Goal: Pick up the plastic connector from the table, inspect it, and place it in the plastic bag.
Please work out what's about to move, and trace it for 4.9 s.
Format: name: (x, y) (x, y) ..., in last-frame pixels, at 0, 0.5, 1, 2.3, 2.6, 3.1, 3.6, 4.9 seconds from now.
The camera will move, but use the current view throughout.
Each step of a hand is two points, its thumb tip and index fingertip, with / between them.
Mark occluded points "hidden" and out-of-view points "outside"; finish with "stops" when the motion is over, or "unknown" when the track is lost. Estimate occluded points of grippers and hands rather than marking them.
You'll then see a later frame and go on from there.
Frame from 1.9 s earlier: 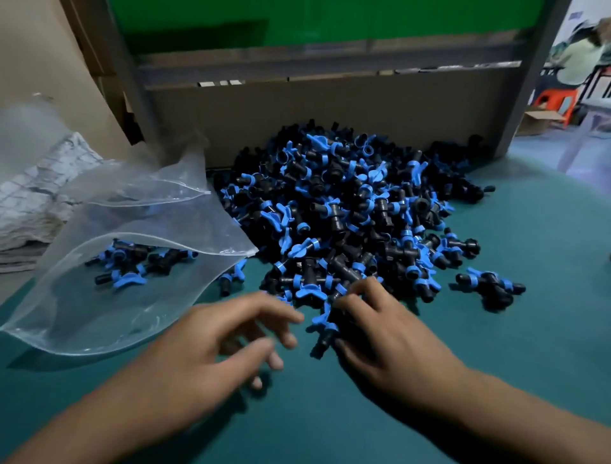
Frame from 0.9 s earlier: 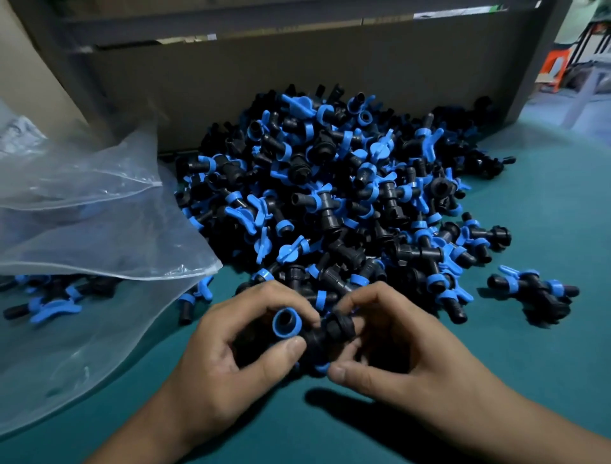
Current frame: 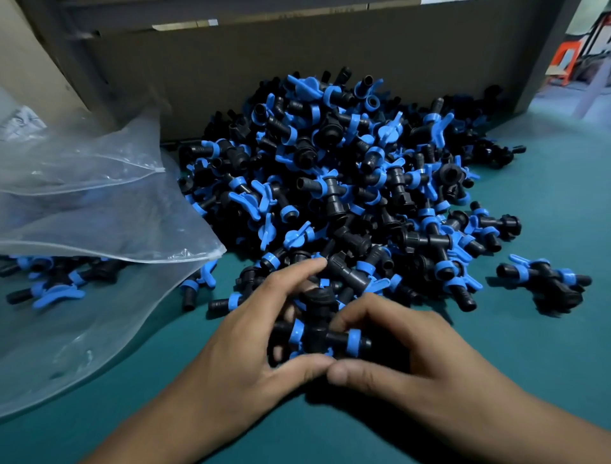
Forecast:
black and blue valve connector: (318, 332) (344, 303) (338, 307) (32, 319) (68, 272) (71, 286) stops
black and blue valve connector: (243, 292) (243, 292) (243, 292) (243, 292) (243, 292) (245, 303) (294, 309) (352, 295)
left hand: (335, 361)/(320, 260) (324, 331)/(316, 285) (287, 304)/(292, 292) (30, 336)/(14, 348) (73, 283)/(46, 295) (255, 304)/(238, 266) (309, 291)/(311, 303) (340, 312)/(340, 280)
right hand: (334, 373)/(337, 333) (376, 294)/(373, 297) (367, 320)/(385, 312) unknown

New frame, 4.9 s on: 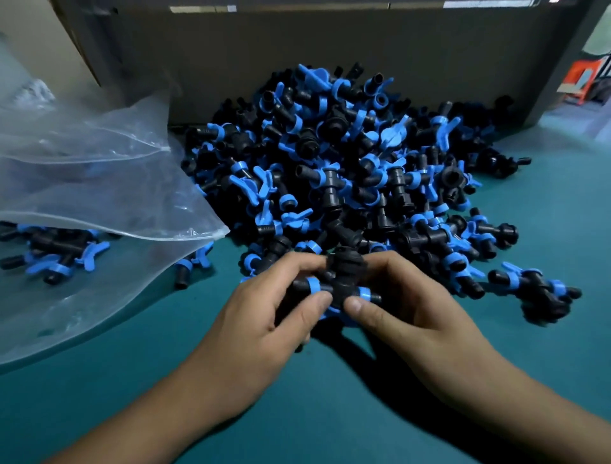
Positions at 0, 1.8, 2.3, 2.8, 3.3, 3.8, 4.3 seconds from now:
black and blue valve connector: (342, 285) hidden (83, 265) stops
black and blue valve connector: hidden hidden hidden (332, 300) (317, 337) (344, 288) (342, 272)

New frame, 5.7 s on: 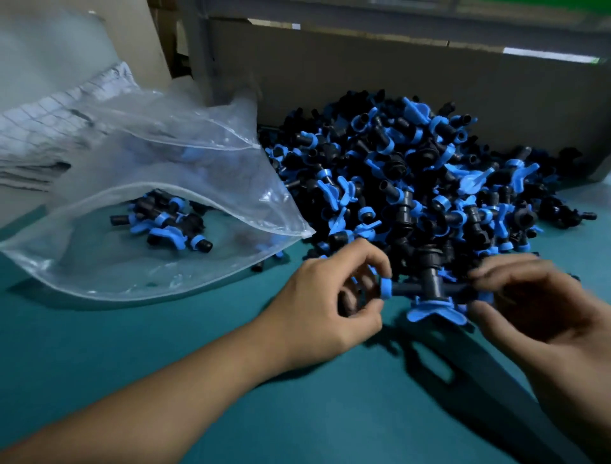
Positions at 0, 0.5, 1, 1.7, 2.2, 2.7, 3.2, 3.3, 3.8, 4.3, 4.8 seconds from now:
black and blue valve connector: (432, 288) (195, 256) (202, 255) stops
black and blue valve connector: hidden hidden hidden (374, 301) (394, 306) (406, 284) (421, 303) (420, 303) (435, 274) (446, 308) (414, 285)

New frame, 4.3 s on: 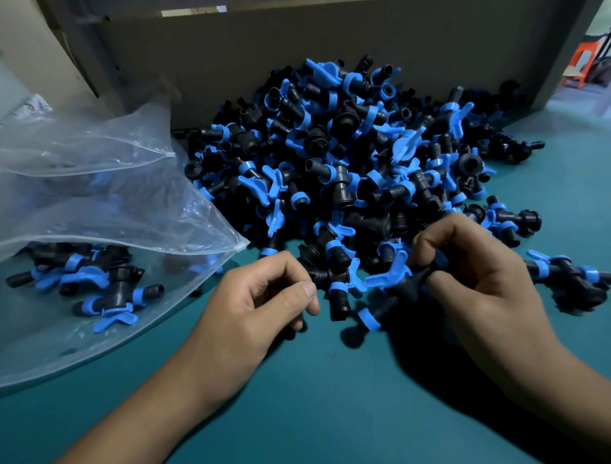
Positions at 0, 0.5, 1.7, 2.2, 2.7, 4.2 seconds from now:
black and blue valve connector: (399, 287) (356, 272) (165, 336) hidden hidden hidden
left hand: (311, 286)/(312, 304) (309, 282)/(314, 300) (194, 293)/(192, 308) (31, 226)/(64, 236) (141, 231)/(149, 235) (296, 279)/(305, 288)
right hand: (434, 287)/(424, 269) (379, 284)/(386, 264) (364, 300)/(363, 315) (363, 297)/(357, 311) (370, 299)/(367, 314) (333, 373)/(357, 349)

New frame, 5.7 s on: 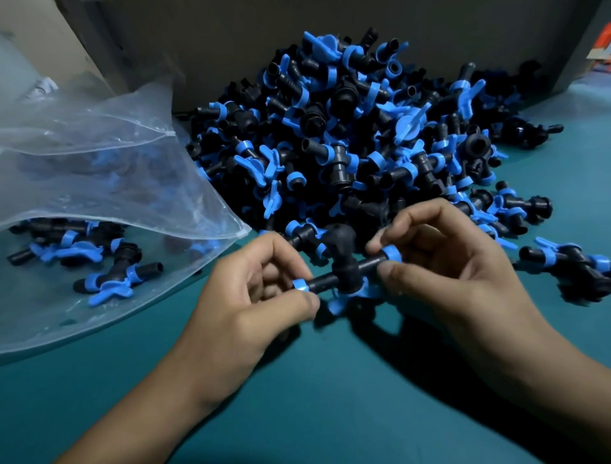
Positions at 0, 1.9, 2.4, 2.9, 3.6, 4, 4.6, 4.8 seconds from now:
black and blue valve connector: (346, 271) (125, 249) (105, 258) (142, 241) (59, 245) (82, 242) hidden hidden
clear plastic zip bag: (100, 237) (93, 236) (102, 236) (93, 235) (101, 231) (95, 236) (83, 239) (79, 241)
left hand: (313, 301)/(305, 293) (180, 249)/(175, 234) (161, 245)/(159, 234) (176, 262)/(173, 209) (130, 240)/(121, 233) (118, 215)/(152, 223) (157, 238)/(155, 249) (227, 252)/(216, 277)

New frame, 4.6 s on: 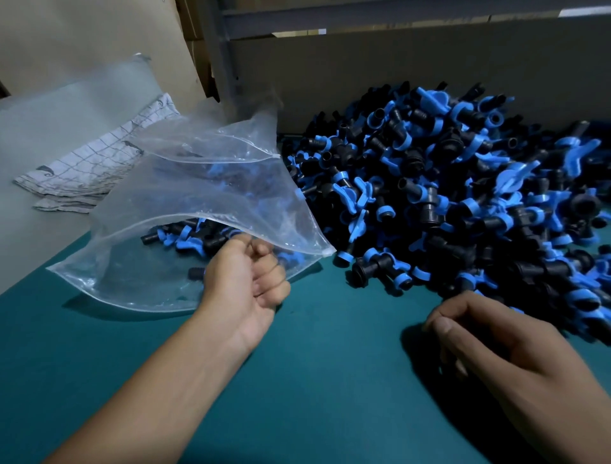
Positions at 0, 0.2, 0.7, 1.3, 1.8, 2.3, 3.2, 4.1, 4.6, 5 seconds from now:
black and blue valve connector: (380, 265) (380, 265) (387, 276) (418, 308) (415, 285) (414, 288) (423, 299) (424, 310) (335, 237) (241, 302)
left hand: (257, 244)/(260, 253) (321, 268)/(304, 287) (393, 289)/(370, 280) (436, 329)/(407, 308) (396, 292)/(385, 277) (396, 296)/(385, 279) (387, 309)/(384, 282) (412, 330)/(409, 321) (339, 235)/(353, 215) (238, 290)/(266, 304)
right hand: (440, 316)/(428, 318) (457, 323)/(435, 321) (452, 316)/(447, 296) (456, 317)/(447, 284) (479, 291)/(461, 280) (465, 309)/(443, 280) (455, 322)/(461, 298) (483, 295)/(471, 304) (494, 299)/(431, 319) (476, 299)/(433, 322)

